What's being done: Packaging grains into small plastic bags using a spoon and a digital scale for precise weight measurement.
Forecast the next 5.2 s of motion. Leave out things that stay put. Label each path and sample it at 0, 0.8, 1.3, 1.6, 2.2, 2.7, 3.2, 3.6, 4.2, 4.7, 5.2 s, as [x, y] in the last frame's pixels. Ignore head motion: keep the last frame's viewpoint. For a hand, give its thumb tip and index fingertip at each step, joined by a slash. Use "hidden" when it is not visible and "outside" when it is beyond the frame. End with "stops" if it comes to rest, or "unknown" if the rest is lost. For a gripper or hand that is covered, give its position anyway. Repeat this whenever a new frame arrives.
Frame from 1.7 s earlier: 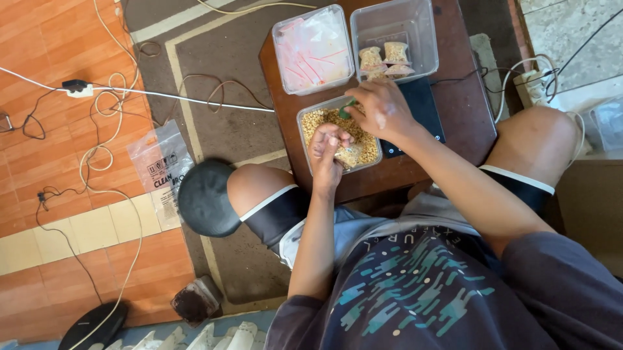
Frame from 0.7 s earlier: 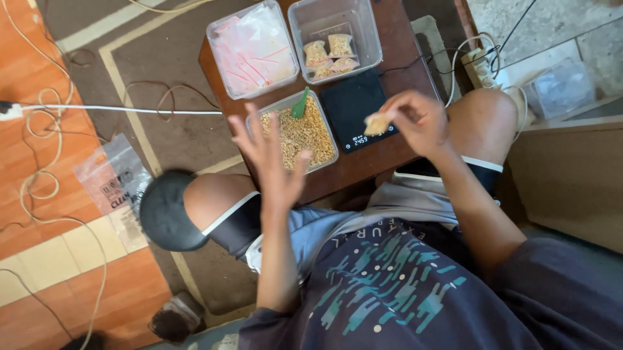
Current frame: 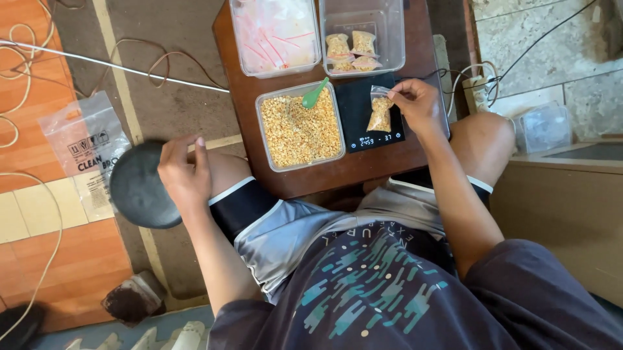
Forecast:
left hand: [198, 139]/[200, 137] [194, 132]/[196, 132] [190, 128]/[197, 132] [192, 128]/[198, 133] [193, 129]/[199, 133] stops
right hand: [389, 93]/[393, 91] [402, 128]/[410, 107] [398, 133]/[409, 109] [405, 93]/[411, 85] [398, 89]/[400, 84] [398, 85]/[400, 83] [401, 85]/[400, 88] [400, 84]/[402, 83] [402, 84]/[402, 79] [400, 85]/[399, 80] [397, 89]/[397, 87]

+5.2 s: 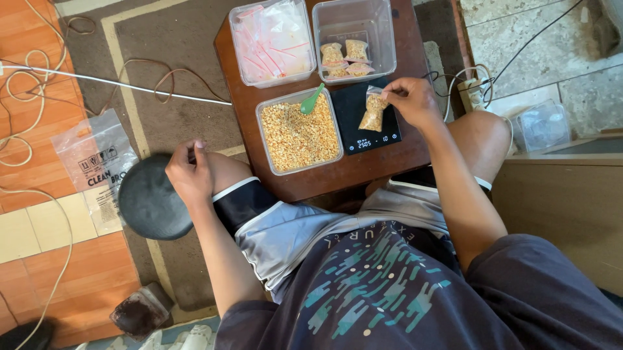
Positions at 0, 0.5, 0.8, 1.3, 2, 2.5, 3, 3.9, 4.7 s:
small zip bag of grains: [374, 110] [362, 182] [359, 202] [355, 203] [348, 200] [348, 199] [350, 191] [345, 194] [339, 163]
left hand: [195, 141]/[203, 144] [341, 192]/[331, 168] [354, 194]/[359, 195] [350, 194]/[353, 197] [341, 195]/[342, 198] [348, 193]/[349, 197] [345, 189]/[348, 190] [341, 190]/[344, 192] [344, 186]/[333, 156]
right hand: [386, 96]/[386, 93] [372, 176]/[370, 178] [360, 200]/[361, 188] [357, 195]/[358, 199] [351, 185]/[351, 193] [354, 189]/[353, 191] [361, 181]/[357, 185] [352, 183]/[350, 188] [341, 167]/[355, 164]

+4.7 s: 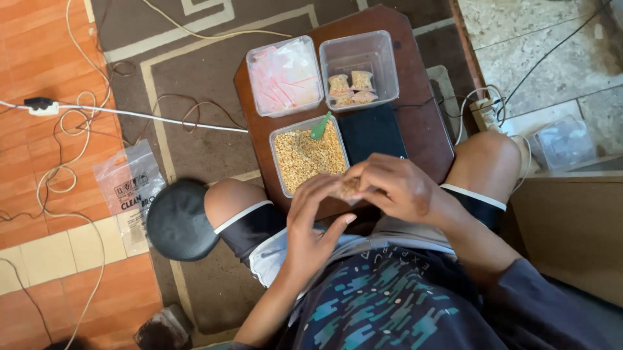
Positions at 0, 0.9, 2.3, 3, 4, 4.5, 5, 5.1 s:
small zip bag of grains: [349, 189] [385, 91] stops
small clear zip bag: hidden hidden hidden hidden [338, 157] [333, 168] [315, 185] [314, 188]
left hand: [353, 210]/[342, 182] [293, 197]/[300, 195] [278, 104]/[278, 98] [278, 63]/[278, 46] [331, 160]/[323, 134] [332, 182]/[326, 165] [318, 196]/[315, 181] [311, 194]/[323, 183]
right hand: [351, 192]/[364, 190] [395, 94]/[388, 89] [373, 115]/[381, 62] [430, 178]/[427, 147] [350, 158]/[350, 154] [334, 181]/[324, 178] [313, 195]/[320, 193] [315, 192]/[318, 196]

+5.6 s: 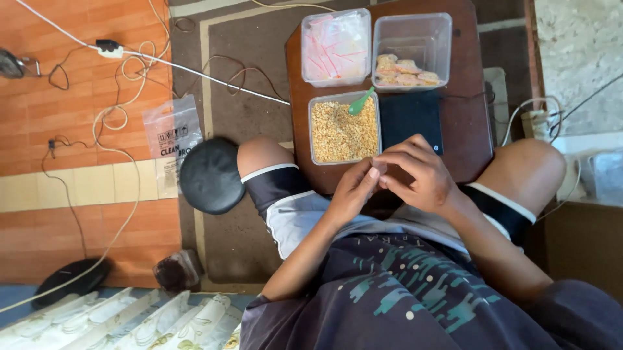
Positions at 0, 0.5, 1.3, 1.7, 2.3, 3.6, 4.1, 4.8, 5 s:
green plastic spoon: [360, 103] [360, 103] [360, 103] [360, 103] [360, 103] [360, 103] [360, 103] [368, 110] [372, 107]
small clear zip bag: [378, 168] [395, 185] [386, 184] [383, 191] hidden [325, 127] [326, 121] [343, 126] [342, 127]
left hand: [374, 166]/[387, 174] [403, 186]/[391, 190] [388, 191]/[387, 182] [386, 197]/[385, 189] [393, 200]/[384, 199] [335, 134]/[333, 113] [336, 130]/[326, 106] [357, 138]/[345, 108] [358, 139]/[345, 108]
right hand: [382, 170]/[375, 159] [393, 197]/[398, 185] [386, 193]/[386, 191] [381, 207]/[388, 206] [380, 220]/[398, 218] [530, 311]/[543, 327] [384, 106]/[393, 79] [370, 100]/[368, 100] [378, 94]/[374, 97]

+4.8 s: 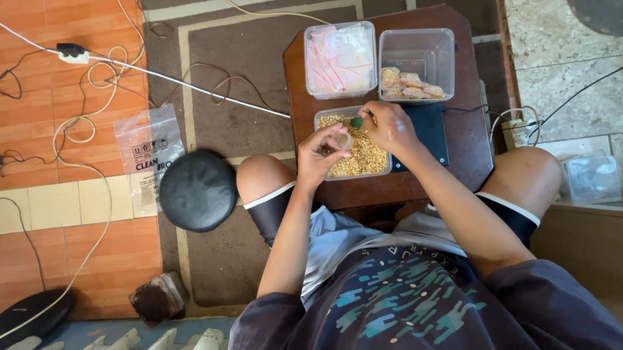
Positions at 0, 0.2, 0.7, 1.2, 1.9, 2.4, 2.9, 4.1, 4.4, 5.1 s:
green plastic spoon: [358, 122] [362, 118] [366, 118] [384, 115] [394, 110] [381, 116] [382, 122] [391, 115] [371, 127] [374, 127]
small clear zip bag: [340, 142] [339, 142] [340, 138] [350, 134] [356, 130] [355, 129] [359, 131] [351, 133] [347, 138] [353, 139]
left hand: [354, 154]/[342, 124] [356, 155]/[342, 123] [355, 149]/[342, 122] [365, 142]/[352, 118] [371, 139]/[358, 114] [372, 137]/[357, 112] [374, 140]/[362, 114] [365, 145]/[356, 120] stops
right hand: [364, 114]/[362, 114] [372, 108]/[367, 110] [383, 106]/[376, 108] [411, 102]/[400, 107] [417, 102]/[408, 107] [396, 110]/[391, 113] [393, 111]/[388, 116] [412, 100]/[401, 106] [387, 115]/[379, 117] [384, 121]/[381, 121]

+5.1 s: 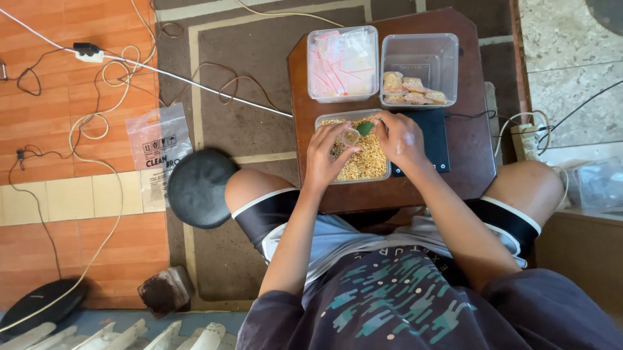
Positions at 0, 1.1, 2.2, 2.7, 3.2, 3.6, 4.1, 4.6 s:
green plastic spoon: [366, 127] [364, 129] [365, 128] [371, 121] [362, 130] [378, 116] [364, 127] [373, 124]
right hand: [379, 121]/[376, 121] [385, 119]/[375, 123] [378, 121]/[374, 124] [395, 113]/[383, 114] [384, 120]/[375, 125] [392, 110]/[386, 113] [374, 123]/[371, 123] [390, 117]/[384, 118]

